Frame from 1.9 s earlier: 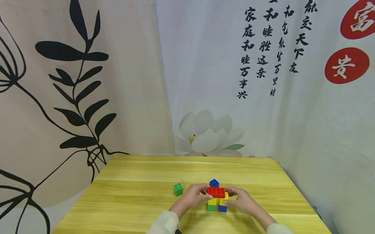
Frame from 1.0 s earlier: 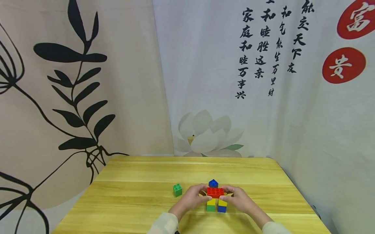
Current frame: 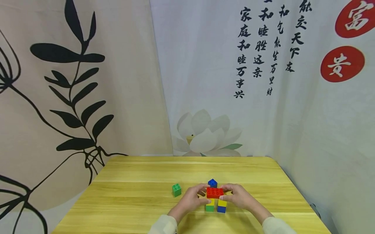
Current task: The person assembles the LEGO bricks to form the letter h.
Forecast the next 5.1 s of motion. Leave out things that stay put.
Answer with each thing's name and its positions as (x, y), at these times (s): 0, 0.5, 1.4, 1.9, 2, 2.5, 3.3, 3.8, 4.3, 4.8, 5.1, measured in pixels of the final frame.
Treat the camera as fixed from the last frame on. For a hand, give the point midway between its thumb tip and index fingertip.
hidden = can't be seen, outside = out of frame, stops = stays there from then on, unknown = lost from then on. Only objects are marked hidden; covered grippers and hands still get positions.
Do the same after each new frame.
LEGO arch with red top and yellow, green and blue legs: (216, 200) (216, 200) (216, 200) (216, 199) (216, 199) (215, 200) (215, 201) (215, 201) (212, 200) (203, 199) (198, 199)
left hand: (208, 193) (209, 193) (209, 196) (208, 197) (208, 197) (207, 196) (207, 194) (207, 196) (204, 196) (195, 195) (190, 195)
right hand: (214, 194) (216, 198) (215, 193) (217, 198) (217, 198) (214, 193) (214, 194) (215, 193) (212, 193) (202, 193) (198, 193)

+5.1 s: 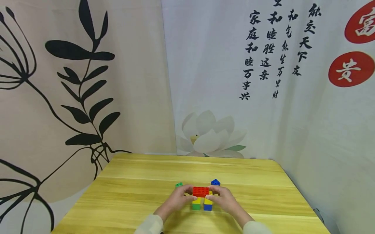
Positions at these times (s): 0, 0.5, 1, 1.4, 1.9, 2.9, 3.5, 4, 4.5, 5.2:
left hand: (195, 194) (191, 194) (191, 194) (188, 195) (180, 190) (172, 182) (175, 184) (176, 186) (176, 187) (173, 183)

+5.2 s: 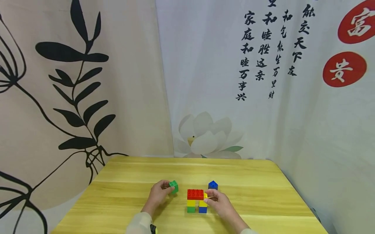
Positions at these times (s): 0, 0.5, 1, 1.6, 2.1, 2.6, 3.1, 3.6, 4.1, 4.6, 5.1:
green square LEGO brick: (174, 187) (175, 181) (179, 177) (186, 179) (187, 183) (189, 186) (190, 188) stops
left hand: (170, 185) (171, 179) (175, 175) (181, 177) (183, 180) (185, 184) (187, 186) stops

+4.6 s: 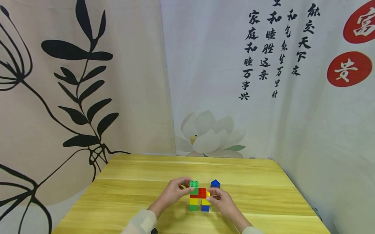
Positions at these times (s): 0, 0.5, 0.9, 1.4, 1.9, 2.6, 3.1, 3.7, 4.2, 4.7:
right hand: (203, 194) (203, 194) (202, 194) (202, 194) (208, 194) (219, 184) (216, 183) (214, 184) stops

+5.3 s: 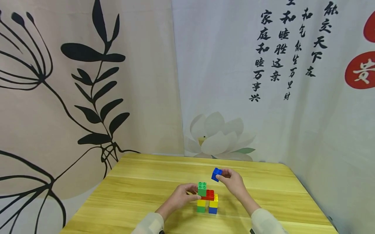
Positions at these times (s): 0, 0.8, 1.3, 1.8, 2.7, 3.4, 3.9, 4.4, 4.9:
blue square LEGO brick: (217, 174) (207, 173) (204, 175) (203, 179) stops
right hand: (214, 174) (205, 171) (202, 173) (201, 177) stops

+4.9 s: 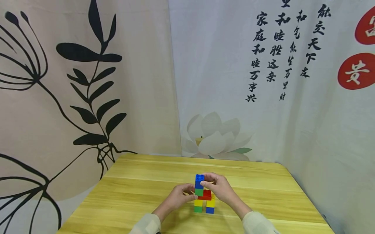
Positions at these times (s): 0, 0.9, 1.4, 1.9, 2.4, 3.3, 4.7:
right hand: (198, 179) (207, 183) (210, 194) (209, 197) (208, 198) (208, 199) (206, 203)

